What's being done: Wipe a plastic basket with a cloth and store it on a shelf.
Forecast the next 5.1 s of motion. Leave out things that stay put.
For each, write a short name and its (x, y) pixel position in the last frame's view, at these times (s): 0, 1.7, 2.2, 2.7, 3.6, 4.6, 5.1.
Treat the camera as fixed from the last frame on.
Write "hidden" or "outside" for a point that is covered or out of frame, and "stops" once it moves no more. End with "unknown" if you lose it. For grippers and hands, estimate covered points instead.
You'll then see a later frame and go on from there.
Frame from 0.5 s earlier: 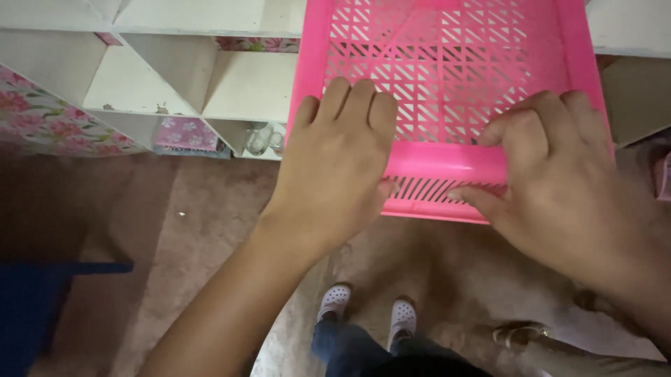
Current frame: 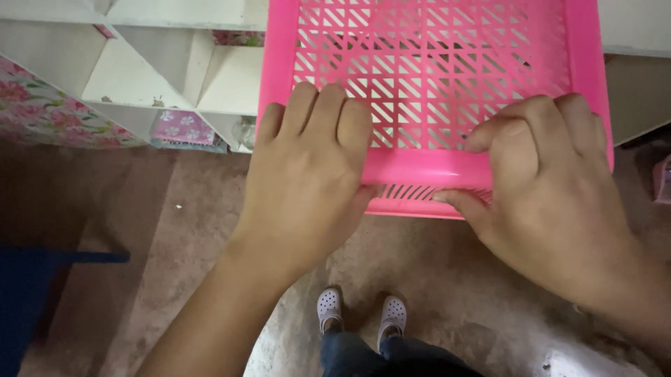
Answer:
pink plastic basket: (432, 84) hidden hidden (463, 7) outside outside outside

